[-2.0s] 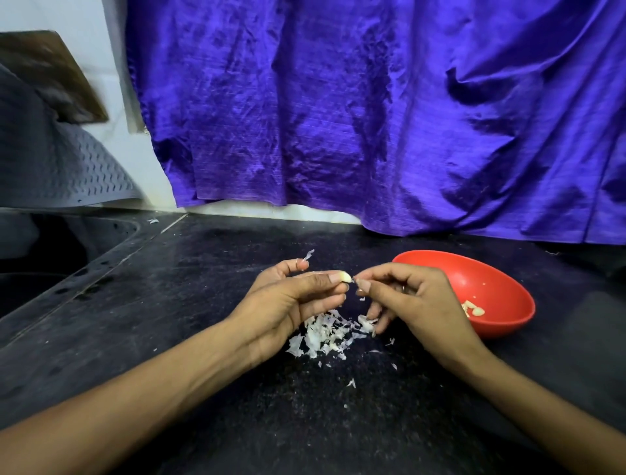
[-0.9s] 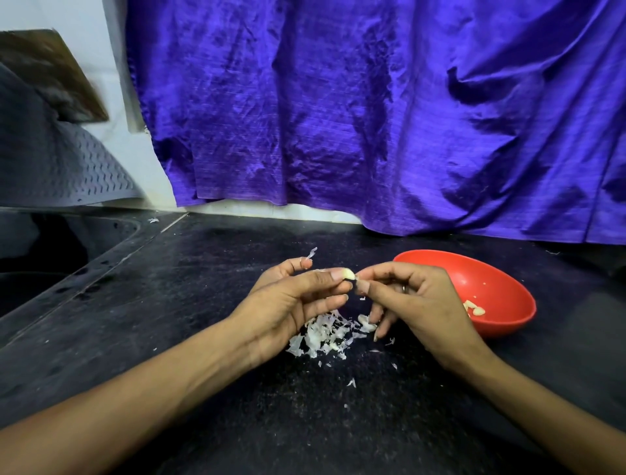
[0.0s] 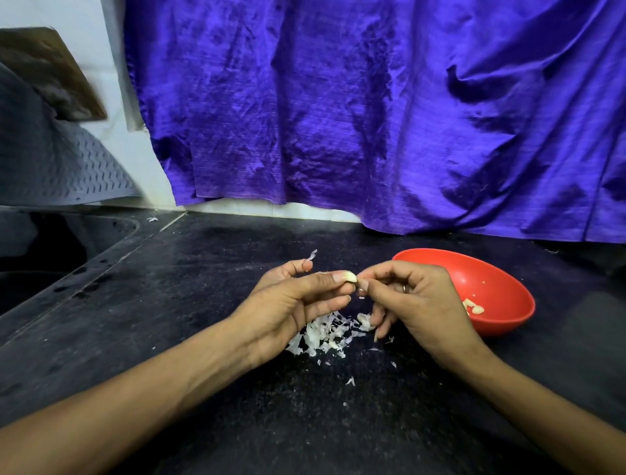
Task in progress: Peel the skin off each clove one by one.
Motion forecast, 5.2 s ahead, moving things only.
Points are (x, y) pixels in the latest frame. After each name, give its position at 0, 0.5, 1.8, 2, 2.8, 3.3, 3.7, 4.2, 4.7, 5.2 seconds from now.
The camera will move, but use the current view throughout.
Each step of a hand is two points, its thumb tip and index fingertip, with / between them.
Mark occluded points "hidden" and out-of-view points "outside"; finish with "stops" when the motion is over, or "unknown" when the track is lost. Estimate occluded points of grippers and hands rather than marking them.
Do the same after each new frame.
small garlic clove: (349, 277) (352, 284) (324, 269) (329, 273) (354, 291) (354, 289) (365, 287) (357, 305) (395, 314) (486, 267)
left hand: (343, 281)/(318, 258) (348, 291)/(328, 261) (325, 273)/(310, 249) (333, 277)/(313, 249) (344, 291)/(327, 260) (344, 293)/(338, 277) (334, 296)/(319, 285) (323, 280)/(304, 283) (358, 305)/(345, 302) (426, 271)/(421, 253)
right hand: (360, 282)/(355, 285) (360, 281)/(356, 282) (358, 289)/(355, 277) (352, 296)/(343, 262) (353, 296)/(353, 267) (351, 296)/(351, 266) (362, 289)/(361, 270) (357, 306)/(350, 298) (387, 322)/(384, 308) (495, 270)/(474, 254)

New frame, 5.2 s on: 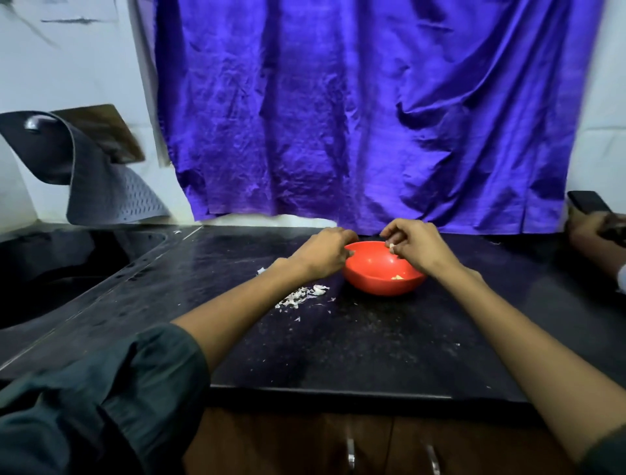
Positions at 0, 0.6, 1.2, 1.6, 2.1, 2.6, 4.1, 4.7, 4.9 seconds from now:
garlic clove: (319, 289) (319, 289) (316, 289) (308, 274) (298, 253) (297, 261) (301, 263) (294, 255) (297, 255)
left hand: (352, 251)/(353, 240) (291, 259)/(299, 249) (267, 265)/(279, 265) (277, 269)/(287, 269) (293, 258)/(292, 251) (293, 264)/(293, 250) (298, 262)/(299, 262) (292, 256)/(294, 257) (293, 257)/(293, 259)
right hand: (399, 249)/(383, 238) (367, 255)/(352, 249) (320, 285)/(318, 287) (318, 269)/(315, 273) (296, 264)/(297, 253) (295, 269)/(298, 249) (299, 268)/(296, 243) (295, 257)/(289, 258) (297, 256)/(291, 260)

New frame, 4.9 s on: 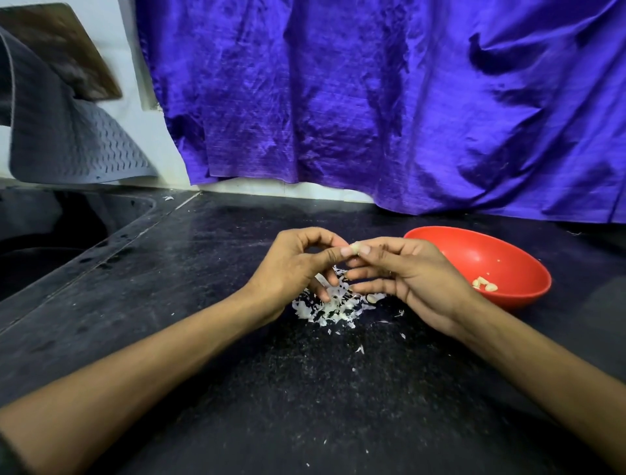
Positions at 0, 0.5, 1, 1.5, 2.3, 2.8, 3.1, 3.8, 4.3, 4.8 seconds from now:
garlic clove: (355, 248) (354, 253) (350, 258) (358, 249) (353, 257) (348, 263) (348, 267) (354, 259) (356, 251) (351, 267)
left hand: (352, 252)/(350, 254) (351, 251)/(345, 238) (351, 254)/(323, 237) (349, 251)/(337, 233) (349, 256)/(320, 227) (339, 259)/(318, 248) (336, 258)/(326, 251) (333, 254)/(331, 237) (353, 247)/(357, 250) (349, 262)/(352, 263)
right hand: (362, 251)/(346, 254) (360, 260)/(352, 254) (350, 266)/(357, 264) (354, 264)/(357, 243) (352, 267)/(350, 253) (345, 273)/(345, 261) (344, 273)/(343, 264) (349, 269)/(351, 254) (357, 258)/(361, 248) (353, 266)/(352, 263)

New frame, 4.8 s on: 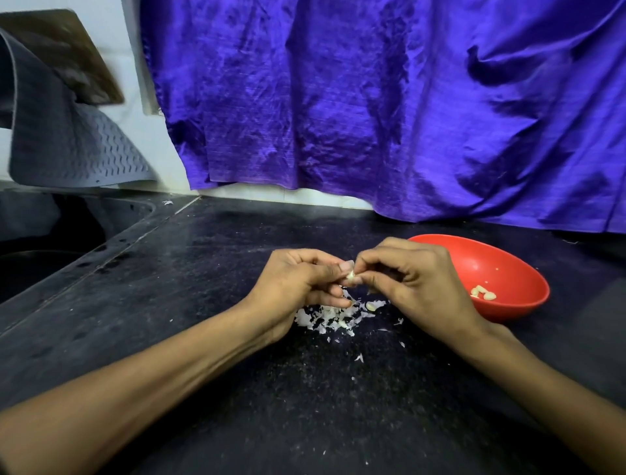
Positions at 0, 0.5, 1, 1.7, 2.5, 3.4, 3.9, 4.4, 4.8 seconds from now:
garlic clove: (351, 275) (349, 264) (346, 254) (348, 261) (358, 262) (348, 251) (347, 253) (347, 261) (351, 260)
left hand: (349, 270)/(351, 271) (349, 262)/(352, 261) (340, 254)/(346, 246) (344, 257)/(344, 257) (353, 262)/(357, 258) (346, 247)/(355, 246) (348, 247)/(354, 254) (347, 259)/(354, 263) (350, 263)/(356, 259)
right hand: (353, 274)/(352, 271) (359, 267)/(358, 264) (359, 264)/(373, 261) (358, 259)/(352, 261) (373, 242)/(364, 241) (363, 251)/(362, 245) (363, 254)/(353, 242) (362, 263)/(353, 253) (362, 255)/(355, 254)

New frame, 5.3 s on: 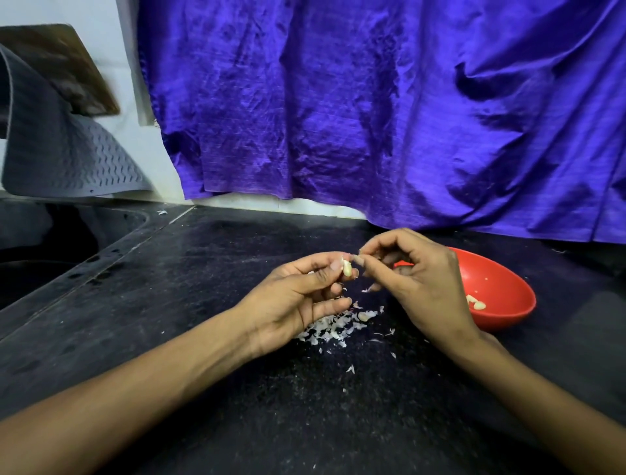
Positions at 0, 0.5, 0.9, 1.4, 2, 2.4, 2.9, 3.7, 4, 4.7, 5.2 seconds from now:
left hand: (344, 270)/(360, 264) (339, 265)/(348, 262) (337, 258)/(349, 267) (339, 267)/(345, 273) (338, 269)/(349, 277) (337, 264)/(344, 275) (337, 261)/(348, 270) (345, 269)/(343, 273) (345, 274)/(351, 267) (342, 277)/(346, 274) (343, 272)/(346, 270)
right hand: (360, 255)/(361, 253) (351, 265)/(340, 257) (352, 267)/(349, 263) (350, 270)/(349, 263) (355, 268)/(349, 261) (350, 271)/(347, 267) (353, 267)/(349, 259) (358, 265)/(352, 256) (353, 268)/(351, 260) (349, 273)/(341, 270) (354, 267)/(346, 267)

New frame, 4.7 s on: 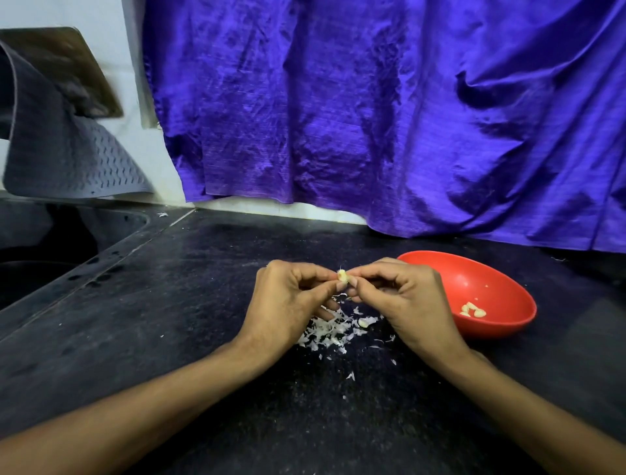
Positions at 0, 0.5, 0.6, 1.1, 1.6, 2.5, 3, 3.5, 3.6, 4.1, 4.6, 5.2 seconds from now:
left hand: (343, 283)/(347, 280) (345, 279)/(347, 276) (346, 274)/(349, 275) (344, 275)/(351, 274) (340, 265)/(352, 265) (336, 272)/(345, 272) (340, 274)/(347, 275) (334, 270)/(339, 264) (334, 271)/(338, 266) (338, 278)/(341, 273) (343, 280)/(348, 277) (336, 269)/(341, 264)
right hand: (351, 279)/(342, 276) (355, 274)/(348, 273) (356, 273)/(348, 272) (356, 277)/(347, 274) (377, 247)/(367, 243) (356, 274)/(347, 269) (351, 286)/(346, 293) (360, 270)/(349, 266) (361, 273)/(351, 265) (354, 272)/(346, 269) (358, 273)/(351, 272) (353, 275)/(348, 260)

